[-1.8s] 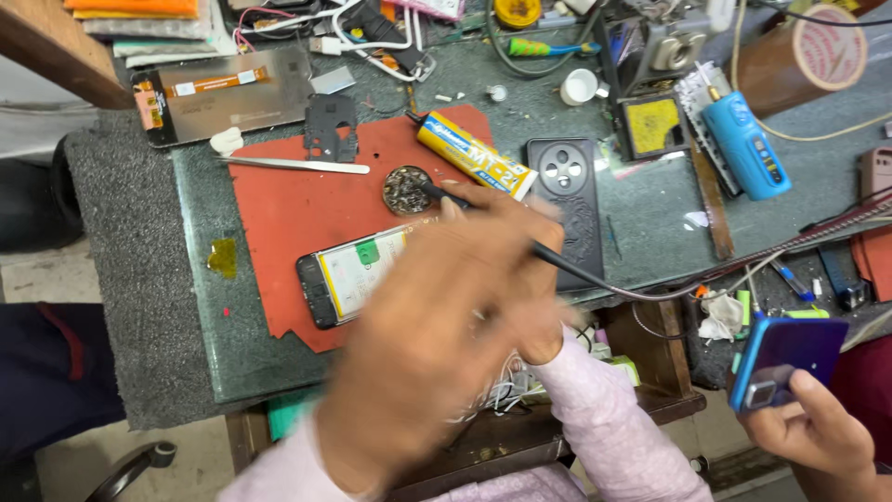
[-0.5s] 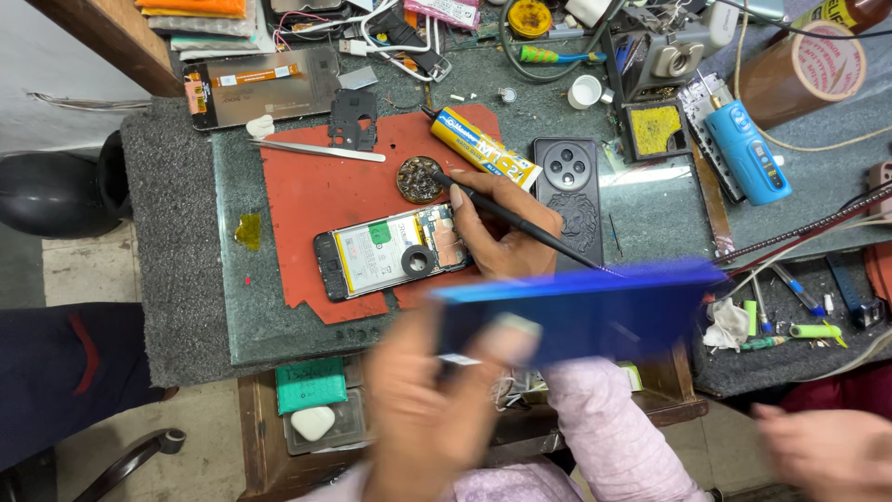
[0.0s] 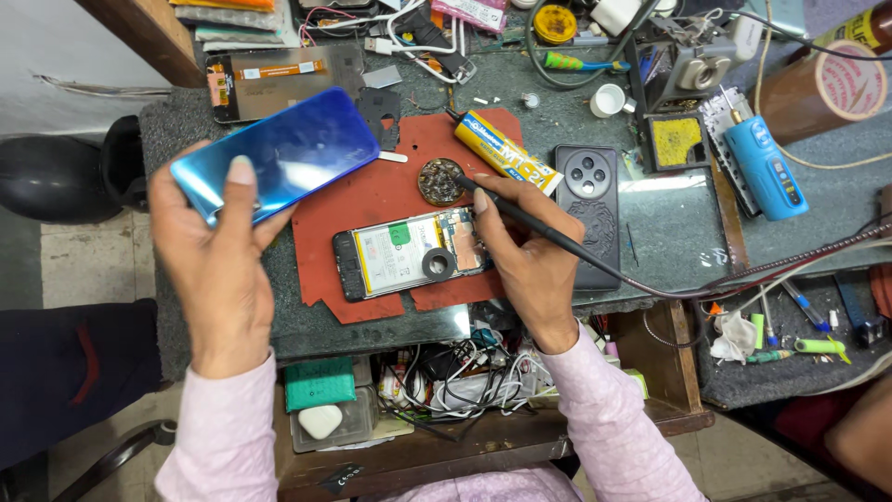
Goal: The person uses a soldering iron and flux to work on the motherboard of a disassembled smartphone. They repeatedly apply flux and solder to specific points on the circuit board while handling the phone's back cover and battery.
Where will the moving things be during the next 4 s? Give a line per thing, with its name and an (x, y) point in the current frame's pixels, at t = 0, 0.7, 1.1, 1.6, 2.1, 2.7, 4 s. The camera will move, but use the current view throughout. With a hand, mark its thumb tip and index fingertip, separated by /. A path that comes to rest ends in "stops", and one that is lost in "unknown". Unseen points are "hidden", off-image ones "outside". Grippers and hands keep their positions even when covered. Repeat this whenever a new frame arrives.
black corded soldering iron: (537, 226) (535, 224) (550, 225) (601, 233) (585, 320) (568, 322) (562, 324)
blue Vivo smartphone: (276, 156) (331, 153) (335, 158) (344, 158) stops
left hand: (238, 163)/(212, 147) (316, 167)/(261, 134) (326, 174)/(269, 135) (436, 284)/(383, 208) (485, 288)/(478, 245) (484, 283)/(479, 242) (480, 280)/(475, 243)
right hand: (480, 201)/(480, 180) (481, 201)/(481, 180) (511, 200)/(509, 192) (595, 216)/(569, 213) (535, 280)/(552, 268) (520, 279)/(528, 258) (513, 279)/(521, 258)

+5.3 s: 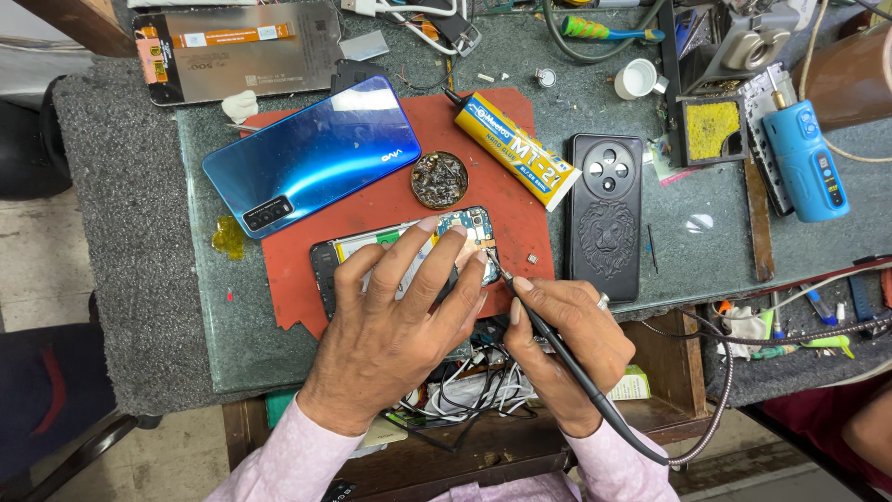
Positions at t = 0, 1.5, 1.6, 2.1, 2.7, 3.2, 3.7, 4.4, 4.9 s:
black corded soldering iron: (571, 363) (578, 354) (578, 354) (589, 357) (599, 321) (580, 298) (561, 268) (549, 263) (540, 266)
small black solder wire spool: (447, 283) (447, 283) (447, 283) (430, 281) (441, 269) (450, 283) (456, 288) stops
left hand: (476, 300)/(474, 261) (472, 298)/(473, 262) (472, 303)/(473, 262) (470, 300)/(452, 234) (438, 293)/(449, 234) (454, 297)/(462, 252) (448, 287)/(463, 262) (451, 282)/(463, 262) (450, 278)/(459, 265)
right hand: (513, 301)/(525, 280) (531, 304)/(539, 281) (531, 303)/(539, 280) (545, 297)/(550, 273) (558, 259)/(562, 245) (515, 248)/(548, 220) (502, 250)/(526, 219) (503, 258)/(517, 214) (500, 257)/(511, 209)

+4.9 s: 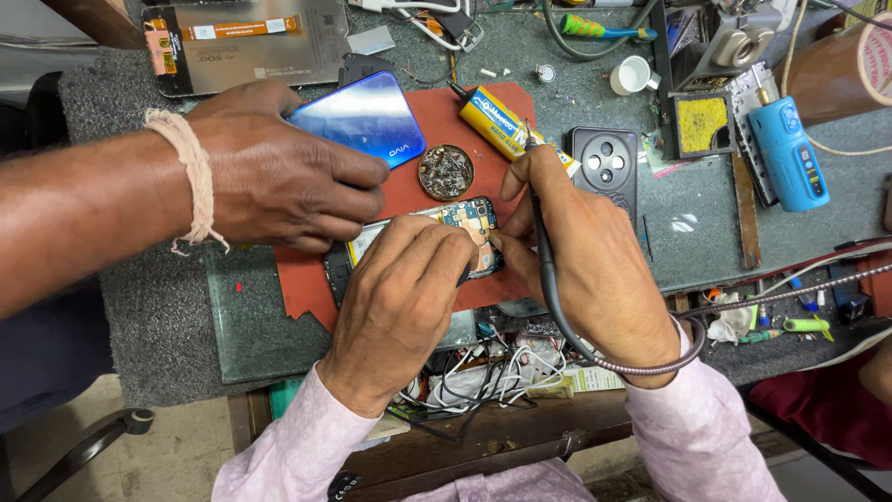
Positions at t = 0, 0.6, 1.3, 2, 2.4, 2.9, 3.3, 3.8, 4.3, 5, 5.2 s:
black corded soldering iron: (545, 251) (622, 282) (590, 354) (585, 348) (580, 346) stops
small black solder wire spool: (463, 273) (453, 291) (465, 287) stops
left hand: (455, 265)/(465, 251) (461, 285)/(471, 268) (474, 277)/(478, 263) (476, 285)/(477, 263) stops
right hand: (504, 243)/(516, 195) (570, 230)/(591, 214) (553, 297)/(558, 270) (534, 294)/(555, 278) (523, 292)/(544, 276) stops

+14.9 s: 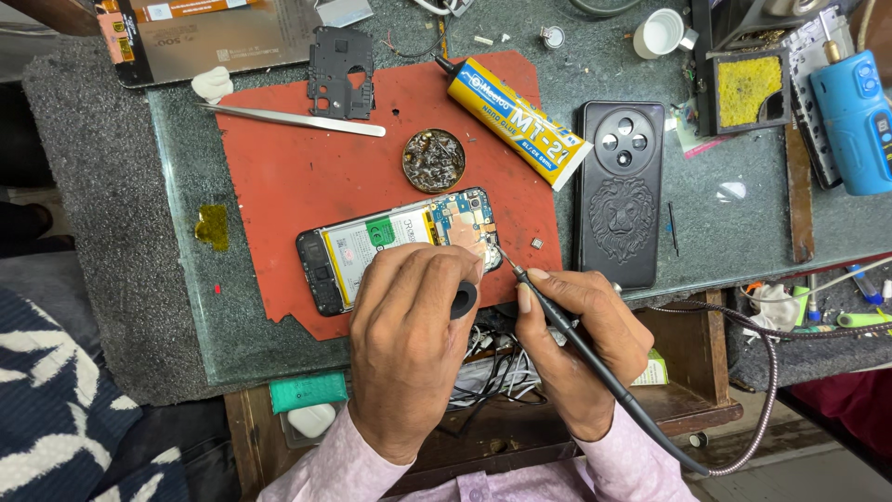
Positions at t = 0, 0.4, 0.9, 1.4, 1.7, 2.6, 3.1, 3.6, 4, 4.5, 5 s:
black corded soldering iron: (585, 354) (587, 354) (584, 353) (584, 353) (585, 353) (585, 353) (592, 354) (589, 356) (589, 356) (591, 359) (583, 302)
small black solder wire spool: (463, 298) (461, 300) (462, 300) (461, 302) (462, 302) (462, 303) (462, 304) (460, 304) (456, 303) (443, 310) (369, 241)
right hand: (522, 290)/(540, 276) (524, 290)/(544, 278) (522, 290)/(541, 278) (522, 292)/(543, 278) (524, 291)/(542, 279) (524, 290)/(542, 279) (535, 291)/(551, 279) (529, 295)/(546, 282) (530, 296)/(546, 283) (535, 299)/(547, 283) (517, 237)/(530, 220)

